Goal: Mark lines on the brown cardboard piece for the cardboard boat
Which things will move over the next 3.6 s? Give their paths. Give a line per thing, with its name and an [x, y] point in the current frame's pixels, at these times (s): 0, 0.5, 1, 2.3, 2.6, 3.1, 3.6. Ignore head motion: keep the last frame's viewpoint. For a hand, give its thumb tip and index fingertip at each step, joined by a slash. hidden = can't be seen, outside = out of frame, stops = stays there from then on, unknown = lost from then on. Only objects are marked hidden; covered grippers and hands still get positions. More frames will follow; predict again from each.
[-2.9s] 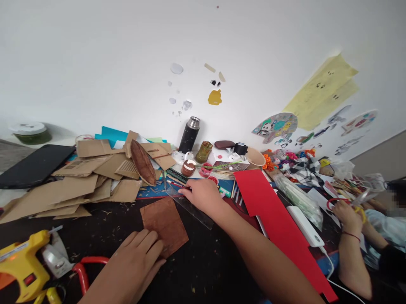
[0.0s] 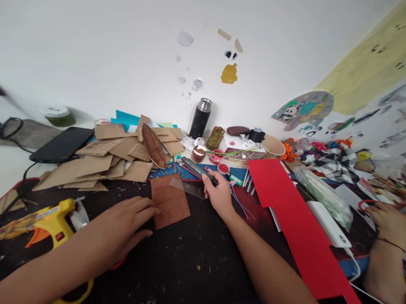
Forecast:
clear plastic ruler: [190, 188] [190, 189] [179, 191] [184, 192] [184, 190] [186, 189] [190, 206]
dark green marker pen: [199, 171] [201, 176] [186, 190] [189, 195] [196, 191] [197, 189] [192, 200]
left hand: [148, 226]/[161, 217] [161, 225]/[171, 205] [154, 196]/[155, 177] [159, 219]/[170, 200] [158, 215]/[163, 200] [150, 218]/[158, 208] [151, 223]/[155, 211]
right hand: [202, 174]/[205, 179] [206, 178]/[205, 183] [195, 191]/[193, 195] [186, 201]/[181, 192] [192, 198]/[190, 187] [195, 196]/[200, 188] [194, 209]/[197, 205]

